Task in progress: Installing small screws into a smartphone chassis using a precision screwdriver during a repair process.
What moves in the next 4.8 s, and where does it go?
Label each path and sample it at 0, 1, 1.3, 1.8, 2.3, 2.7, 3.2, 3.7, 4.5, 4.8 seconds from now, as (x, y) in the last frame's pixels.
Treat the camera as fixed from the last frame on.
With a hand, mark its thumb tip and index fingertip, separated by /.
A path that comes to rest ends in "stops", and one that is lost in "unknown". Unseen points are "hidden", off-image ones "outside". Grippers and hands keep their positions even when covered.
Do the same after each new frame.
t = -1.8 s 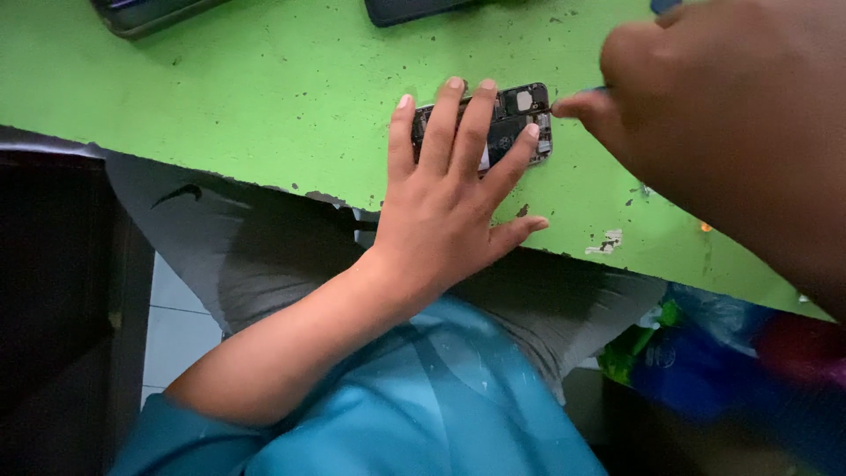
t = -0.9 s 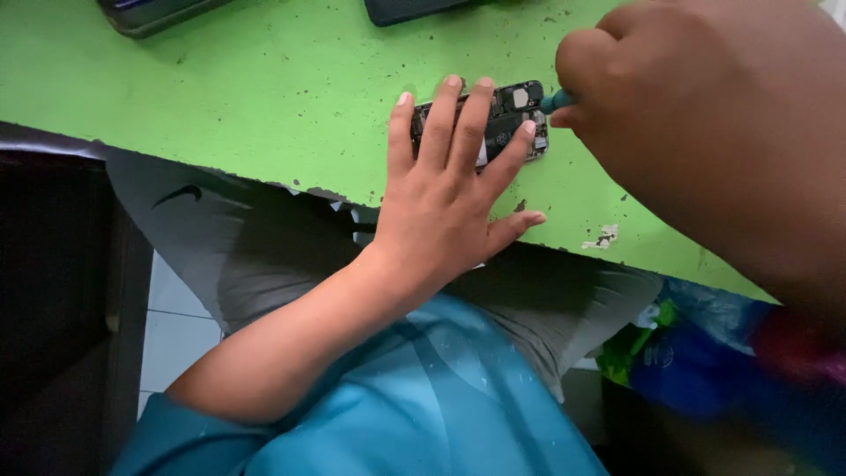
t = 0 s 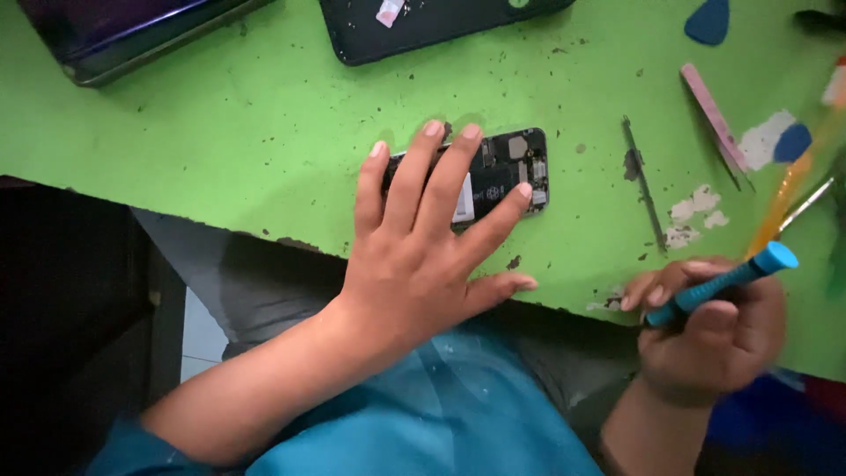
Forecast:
blue precision screwdriver: (707, 291) (760, 239) (727, 217) (725, 232) (750, 208) (771, 189) (767, 195) (774, 198) (770, 196) (765, 194)
left hand: (535, 288)/(528, 183) (491, 238)/(456, 96) (372, 80)/(333, 10) (386, 90)/(341, 34) outside (463, 75)/(458, 71) (553, 190)/(540, 182) (546, 179)/(539, 173) (553, 175)/(535, 164) (551, 174)/(536, 163)
right hand: (716, 303)/(694, 275) (704, 239)/outside (661, 199)/outside (653, 216)/outside (694, 199)/outside (686, 190)/outside (636, 151)/outside (633, 160)/outside (633, 149)/outside (632, 144)/outside

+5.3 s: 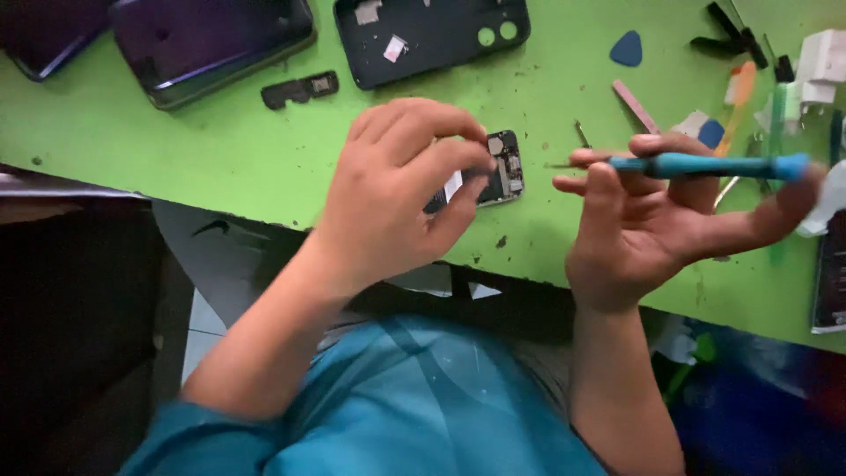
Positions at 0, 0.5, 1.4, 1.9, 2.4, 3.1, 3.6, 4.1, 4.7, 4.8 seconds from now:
blue precision screwdriver: (690, 165) (592, 199) (573, 188) (578, 203) (574, 196) (563, 205) (569, 207) (575, 203) (573, 202) (623, 168)
left hand: (478, 167)/(481, 167) (461, 224)/(502, 177) (465, 227)/(501, 170) (464, 225)/(500, 171) (464, 235)/(497, 179) (465, 234)/(498, 179) (463, 234)/(495, 179) (466, 231)/(497, 181) (479, 248)/(494, 181) (417, 176)/(400, 135)
right hand: (612, 150)/(798, 188) (539, 199)/(639, 208) (533, 188)/(610, 191) (544, 212)/(582, 186) (558, 220)/(579, 169) (541, 224)/(621, 223) (538, 228)/(599, 198) (552, 230)/(597, 183) (576, 218)/(582, 181) (639, 189)/(638, 144)

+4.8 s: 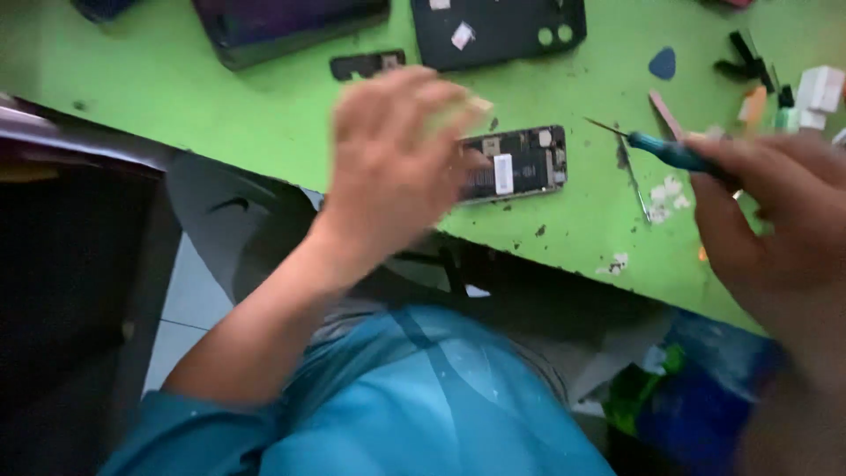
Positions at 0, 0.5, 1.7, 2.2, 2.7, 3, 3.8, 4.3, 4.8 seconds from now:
blue precision screwdriver: (674, 155) (633, 185) (697, 230) (698, 230) (719, 224) (759, 202) (730, 205) stops
small black speaker module: (368, 63) (365, 56) outside stops
left hand: (489, 146)/(482, 104) (368, 70)/(344, 39) (471, 77)/(432, 32) (473, 89)/(428, 22) (458, 9)/(425, 2) (504, 46)/(502, 45) (574, 179)/(582, 212) stops
right hand: (688, 174)/(692, 133) (641, 195)/(654, 191) (707, 233)/(726, 212) (705, 231)/(724, 212) (731, 228)/(746, 203) (737, 193)/(821, 173) (674, 185)/(834, 183) (667, 189)/(841, 184) (657, 193)/(838, 200)

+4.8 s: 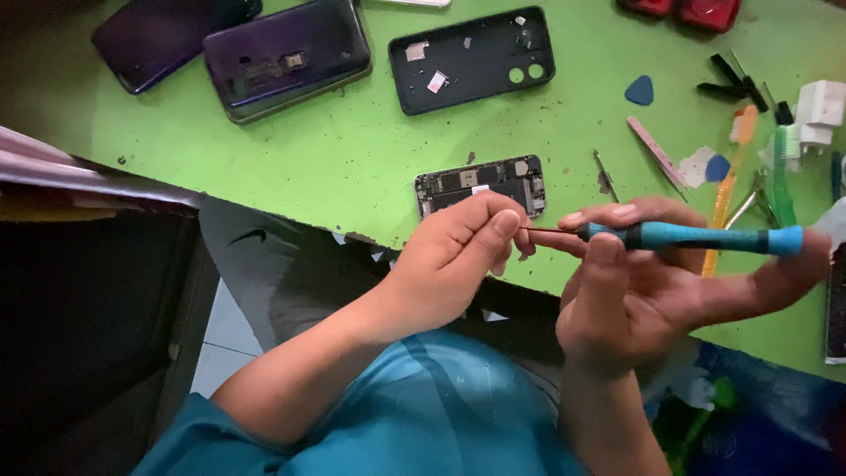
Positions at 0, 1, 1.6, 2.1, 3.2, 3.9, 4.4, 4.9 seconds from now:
blue precision screwdriver: (674, 237) (616, 206) (602, 209) (651, 217) (634, 224) stops
opened smartphone chassis: (480, 186) (485, 187) (485, 184) (481, 181) (492, 186) (493, 187) stops
left hand: (508, 216)/(528, 239) (495, 212)/(509, 186) (492, 209)/(505, 181) (532, 214)/(516, 190) (527, 203)/(521, 203) (525, 203)/(519, 206) (527, 206)/(523, 204) (532, 212)/(527, 205)
right hand: (614, 222)/(772, 228) (585, 204)/(665, 206) (573, 208)/(638, 211) (612, 215)/(733, 226) (591, 224)/(717, 230) (589, 227)/(716, 235) (586, 219)/(714, 223) (578, 224)/(703, 230)

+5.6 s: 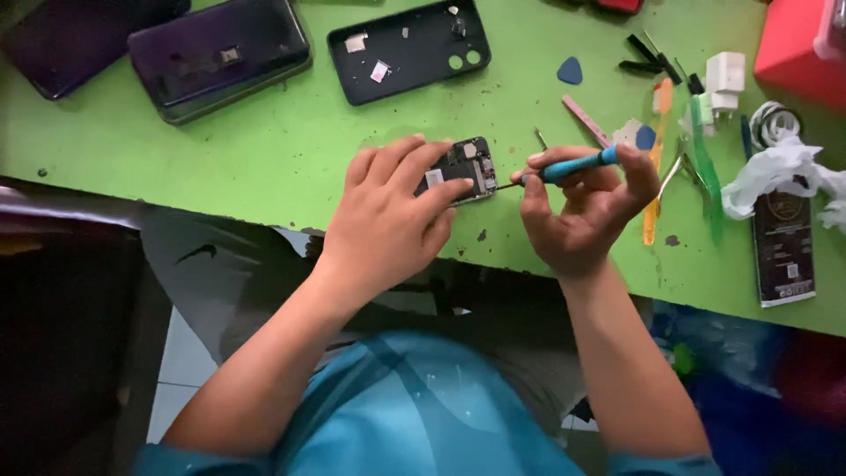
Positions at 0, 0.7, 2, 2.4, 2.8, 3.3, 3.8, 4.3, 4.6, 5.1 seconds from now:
blue precision screwdriver: (566, 168) (548, 172) (514, 178) (512, 182) (538, 174) (649, 204) (652, 147) (639, 179) (632, 179) (618, 169)
left hand: (449, 205)/(463, 183) (446, 209)/(464, 185) (445, 213)/(460, 187) (446, 213)/(458, 189) (430, 169)/(408, 119) (368, 109)/(343, 85) (440, 103)/(434, 103) (505, 177)/(491, 167) (504, 175)/(490, 168) (502, 171)/(491, 164)
right hand: (534, 175)/(610, 155) (518, 181)/(579, 164) (505, 195)/(547, 170) (509, 195)/(554, 177) (530, 192)/(541, 163) (668, 213)/(660, 183) (617, 151)/(762, 139) (586, 168)/(744, 185) (579, 170)/(737, 180) (564, 163)/(716, 169)

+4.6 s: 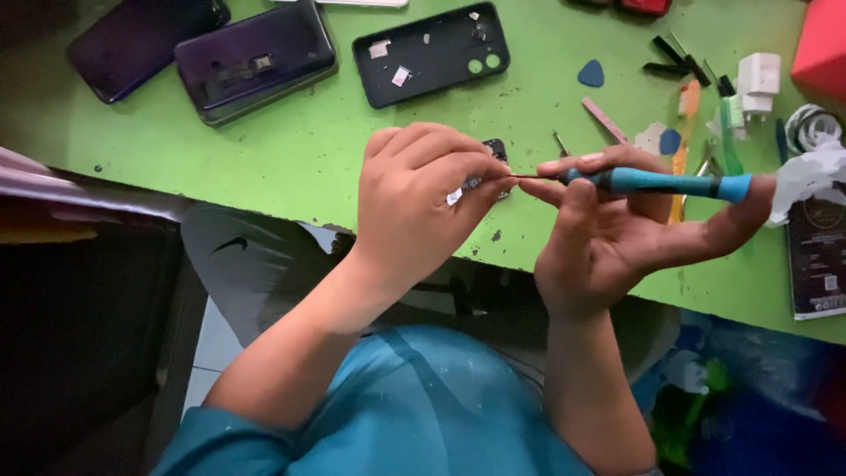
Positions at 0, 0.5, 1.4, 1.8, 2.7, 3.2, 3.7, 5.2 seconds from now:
blue precision screwdriver: (641, 181) (627, 171) (720, 79) (618, 145) (555, 159) (554, 155) (543, 155) (544, 151)
left hand: (514, 176)/(501, 169) (512, 172)/(501, 165) (544, 226)/(567, 193) (468, 204)/(451, 183) (458, 199)/(444, 176) (458, 198)/(444, 176) (456, 199)/(444, 176) (449, 208)/(438, 183)
right hand: (590, 172)/(746, 184) (575, 165)/(723, 172) (730, 94)/(772, 81) (582, 145)/(690, 128) (535, 168)/(589, 147) (538, 163)/(592, 145) (546, 166)/(583, 154) (528, 166)/(561, 145)

